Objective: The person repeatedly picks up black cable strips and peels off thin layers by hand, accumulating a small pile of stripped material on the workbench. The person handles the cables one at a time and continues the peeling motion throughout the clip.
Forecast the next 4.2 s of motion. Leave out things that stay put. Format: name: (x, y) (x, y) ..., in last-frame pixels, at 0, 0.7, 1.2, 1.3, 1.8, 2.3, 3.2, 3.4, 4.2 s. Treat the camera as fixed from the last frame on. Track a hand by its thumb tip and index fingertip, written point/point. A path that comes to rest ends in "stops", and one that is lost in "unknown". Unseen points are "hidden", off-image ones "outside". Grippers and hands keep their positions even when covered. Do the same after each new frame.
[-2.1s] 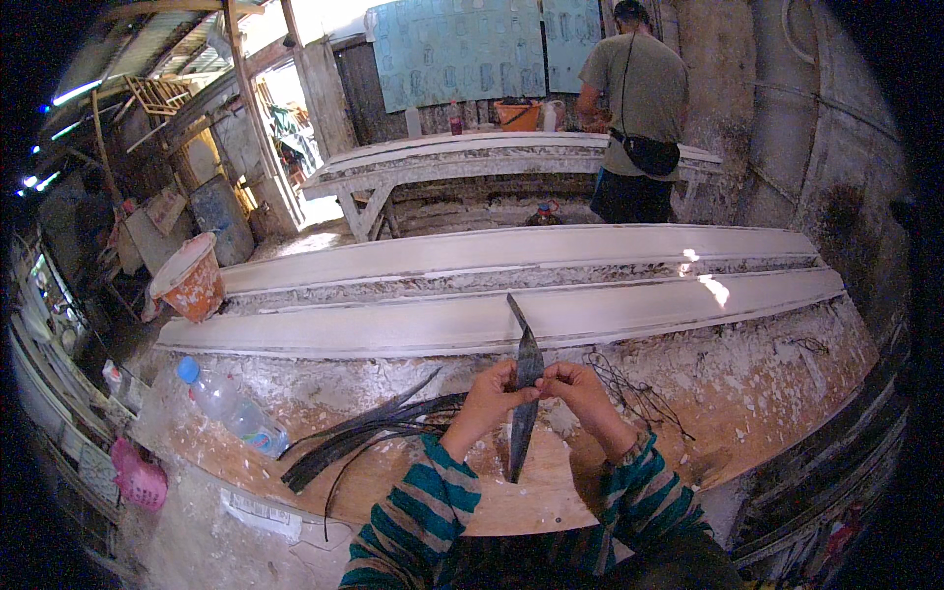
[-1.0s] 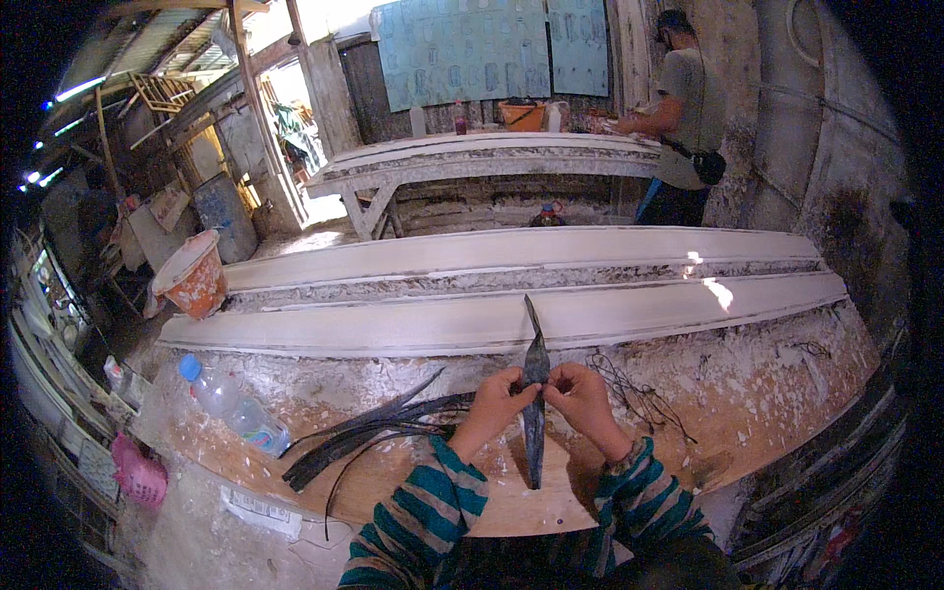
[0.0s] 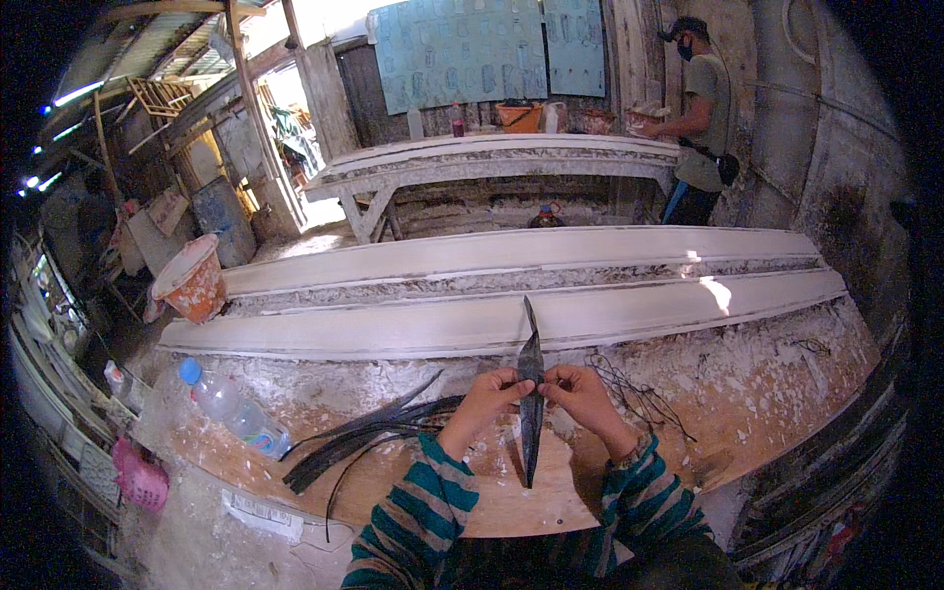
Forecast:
black plastic strip: (531, 386) (529, 385) (441, 344) (406, 344) (281, 363) (528, 370) (535, 382) stops
thin black plastic strand: hidden hidden (592, 413) (612, 422) (572, 403) (563, 413) stops
left hand: (530, 384)/(532, 387) (529, 388)/(530, 390) (438, 362)/(451, 334) (403, 364)/(412, 334) (270, 349)/(291, 337) (535, 375)/(530, 373) (534, 385)/(533, 385) stops
right hand: (540, 389)/(544, 392) (546, 389)/(549, 388) (543, 394)/(549, 392) (541, 396)/(546, 393) (540, 393)/(545, 390) (546, 366)/(543, 377) (543, 386)/(543, 385) stops

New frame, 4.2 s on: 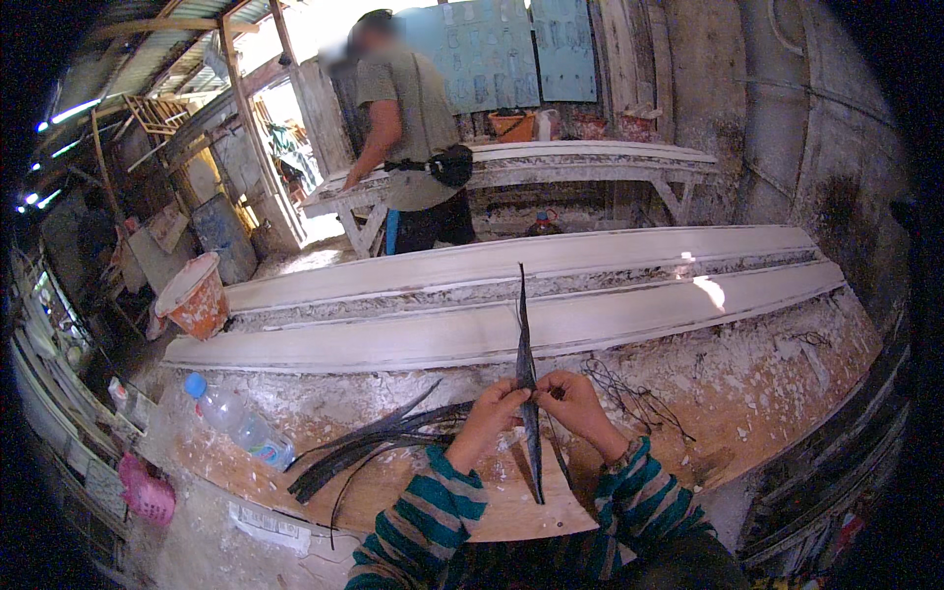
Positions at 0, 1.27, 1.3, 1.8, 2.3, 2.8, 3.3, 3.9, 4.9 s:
black plastic strip: (527, 388) (441, 367) (451, 366) (532, 384) (531, 390) (536, 390) (537, 389) (515, 383) (578, 379)
left hand: (524, 393)/(531, 391) (430, 350)/(433, 354) (445, 353)/(445, 356) (533, 396)/(527, 381) (527, 394)/(523, 390) (529, 398)/(527, 394) (530, 396)/(529, 397) (493, 376)/(500, 377) (488, 371)/(490, 374)
right hand: (536, 397)/(539, 393) (551, 382)/(562, 388) (549, 383)/(561, 389) (536, 393)/(535, 397) (539, 393)/(540, 395) (537, 400)/(545, 397) (540, 397)/(547, 393) (552, 389)/(559, 385) (577, 361)/(582, 373)

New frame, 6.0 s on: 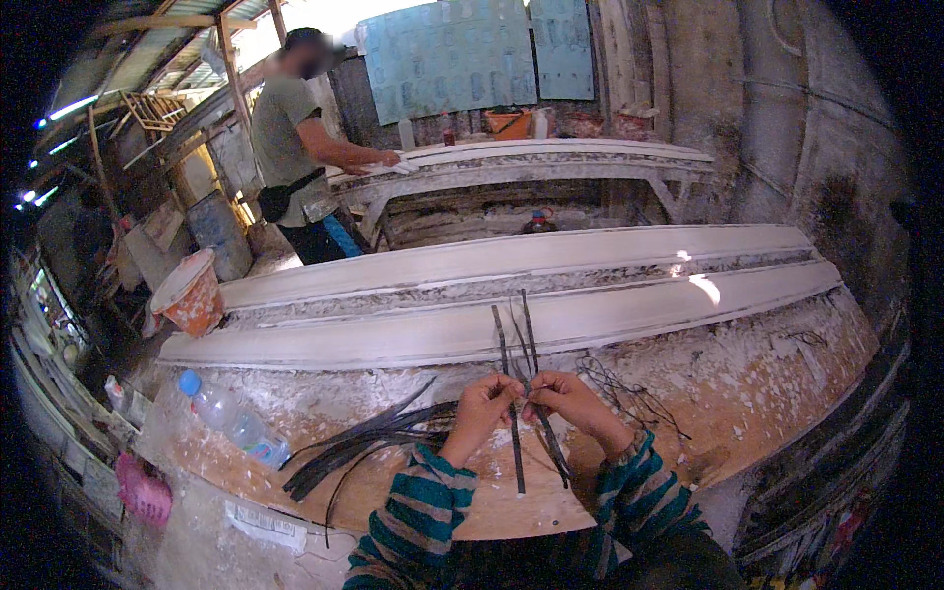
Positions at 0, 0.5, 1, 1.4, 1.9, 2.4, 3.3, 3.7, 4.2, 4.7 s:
black plastic strip: (534, 406) (503, 371) (496, 352) (491, 350) (509, 340) (563, 305) (512, 372) (524, 334) (544, 311) (507, 333)
left hand: (519, 386)/(520, 391) (492, 370)/(488, 374) (440, 351)/(442, 358) (404, 347)/(408, 353) (329, 380)/(328, 376) (336, 366)/(318, 357) (492, 375)/(473, 334) (452, 361)/(444, 338) (389, 354)/(353, 324) (495, 369)/(467, 329)
right hand: (531, 394)/(528, 400) (536, 384)/(533, 398) (572, 352)/(576, 370) (587, 340)/(586, 357) (626, 319)/(621, 336) (648, 312)/(640, 327) (555, 382)/(556, 394) (618, 325)/(610, 342) (623, 323)/(613, 339) (583, 348)/(581, 366)

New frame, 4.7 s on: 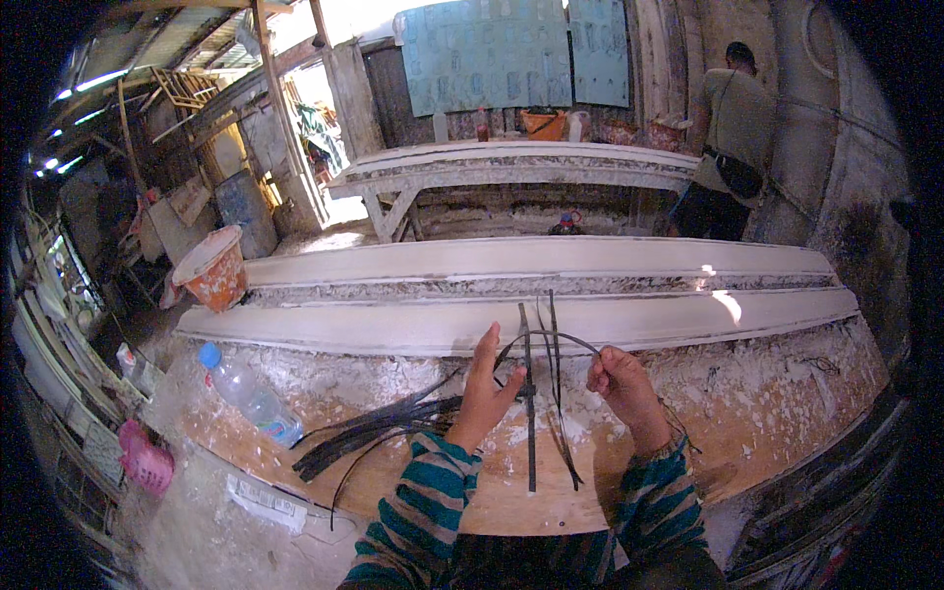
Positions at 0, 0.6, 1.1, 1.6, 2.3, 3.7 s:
black plastic strip: (534, 332) (531, 339) (520, 350) (525, 347) (588, 321) (575, 340)
left hand: (519, 366)/(495, 324) (509, 361)/(494, 335) (495, 355)/(497, 353) (460, 341)/(468, 351) (385, 340)/(373, 335) (493, 356)/(494, 354)
right hand: (607, 353)/(603, 371) (597, 360)/(589, 375) (598, 355)/(591, 376) (608, 349)/(602, 369) (673, 327)/(661, 346) (665, 324)/(652, 329)

